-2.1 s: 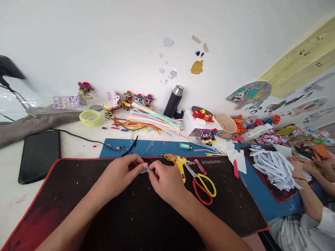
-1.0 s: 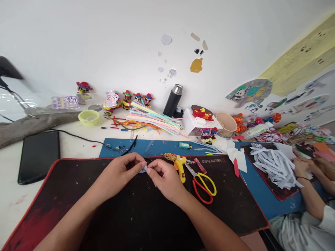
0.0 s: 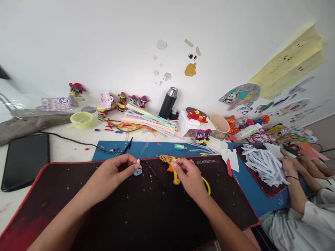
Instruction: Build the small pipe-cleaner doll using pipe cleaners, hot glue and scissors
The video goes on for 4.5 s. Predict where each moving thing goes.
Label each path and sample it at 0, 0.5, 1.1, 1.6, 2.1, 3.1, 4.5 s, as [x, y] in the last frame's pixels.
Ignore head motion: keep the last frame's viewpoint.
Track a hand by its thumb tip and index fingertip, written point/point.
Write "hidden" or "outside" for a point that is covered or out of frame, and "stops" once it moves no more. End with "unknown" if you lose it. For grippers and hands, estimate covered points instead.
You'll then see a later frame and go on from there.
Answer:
yellow hot glue gun: [172, 162] [174, 163] [164, 154] [157, 154] [165, 152] [166, 154] [162, 157]
small pale pink pipe-cleaner piece: [138, 162] [139, 162] [150, 177] [152, 180] [144, 168] [131, 152] [133, 154]
left hand: [143, 163]/[137, 170] [144, 163]/[138, 170] [153, 177]/[150, 183] [153, 181]/[152, 185] [147, 167]/[146, 173] [136, 152]/[133, 158] [137, 154]/[135, 159]
right hand: [173, 163]/[172, 168] [172, 172]/[177, 174] [166, 157]/[166, 161] [161, 157]/[158, 168] [159, 159]/[157, 171] [166, 157]/[156, 165] [157, 161]/[155, 175]

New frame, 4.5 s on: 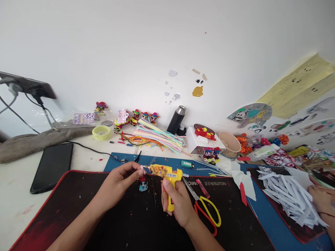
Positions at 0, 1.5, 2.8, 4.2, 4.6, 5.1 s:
right hand: [163, 177]/[161, 192] [163, 177]/[165, 206] [164, 180]/[164, 203] [164, 181]/[166, 207] [163, 182]/[166, 208] [163, 184]/[165, 208]

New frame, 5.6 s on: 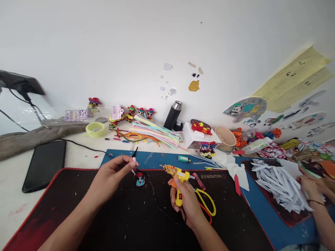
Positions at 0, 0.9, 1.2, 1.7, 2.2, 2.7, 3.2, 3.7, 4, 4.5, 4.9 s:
yellow hot glue gun: [177, 175] [178, 178] [174, 182] [175, 178] stops
small pale pink pipe-cleaner piece: [134, 160] [135, 161] [135, 161] [134, 169] [135, 168] [135, 170] [135, 170] [137, 171] [137, 171] [137, 171] [133, 167]
left hand: [138, 161]/[136, 165] [139, 162]/[137, 166] [139, 163]/[137, 166] [139, 169]/[134, 176] [139, 168]/[134, 175] [140, 170]/[134, 177] [141, 170]/[135, 177] [143, 170]/[136, 178] [142, 170]/[136, 178] [142, 171]/[136, 178] [138, 168]/[134, 172]
right hand: [175, 175]/[168, 184] [172, 181]/[175, 195] [172, 187]/[179, 201] [145, 192]/[146, 196] [140, 197]/[142, 195] [144, 192]/[144, 189] [139, 190]/[146, 186] [139, 187]/[146, 184] [138, 188]/[146, 180] [137, 188]/[143, 174] [140, 186]/[144, 172]

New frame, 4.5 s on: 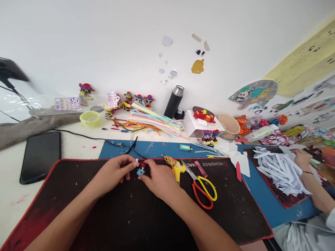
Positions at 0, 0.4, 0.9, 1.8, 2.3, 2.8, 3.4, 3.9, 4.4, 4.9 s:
blue pipe-cleaner doll with red hat: [141, 168] [143, 167] [142, 168] [138, 161] [139, 162] [142, 162] [145, 164] [142, 165] [140, 166] [140, 167]
small pale pink pipe-cleaner piece: [137, 161] [133, 158] [134, 159] [132, 156] [134, 157] [134, 157] [137, 162] [139, 165] stops
left hand: [142, 161]/[137, 168] [138, 159]/[135, 162] [137, 162]/[135, 160] [134, 157]/[134, 156] [136, 158]/[136, 159] [136, 157]/[135, 159] [141, 162]/[138, 167] [141, 165]/[140, 170] [141, 167]/[141, 172] [142, 168]/[141, 173]
right hand: [138, 177]/[144, 163] [142, 175]/[145, 162] [141, 175]/[143, 158] [139, 166]/[143, 166] [138, 166]/[141, 167] [142, 164]/[145, 168] [147, 167]/[149, 171] stops

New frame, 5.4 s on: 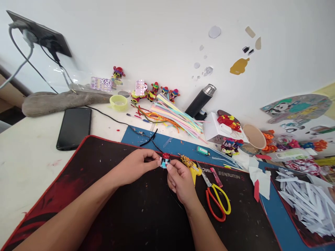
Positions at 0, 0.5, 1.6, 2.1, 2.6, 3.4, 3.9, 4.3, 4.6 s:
left hand: [163, 161]/[160, 167] [164, 162]/[160, 167] [164, 158]/[159, 165] [164, 158]/[158, 165] [164, 159]/[158, 165] [164, 160]/[159, 167] [164, 160]/[157, 168] [164, 155]/[161, 159] [164, 171]/[166, 150]

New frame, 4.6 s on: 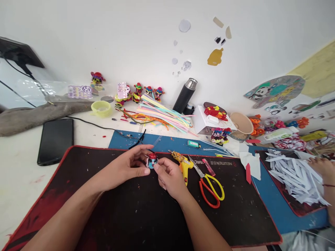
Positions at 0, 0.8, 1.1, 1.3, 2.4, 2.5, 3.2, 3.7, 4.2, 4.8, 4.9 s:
left hand: [152, 169]/[155, 148] [152, 167]/[155, 154] [152, 166]/[154, 153] [152, 167]/[154, 153] [151, 168]/[154, 154] [151, 167]/[154, 154] [153, 168]/[156, 154] [148, 158]/[153, 151] [148, 157]/[154, 152] [149, 161]/[155, 150] [150, 162]/[156, 150]

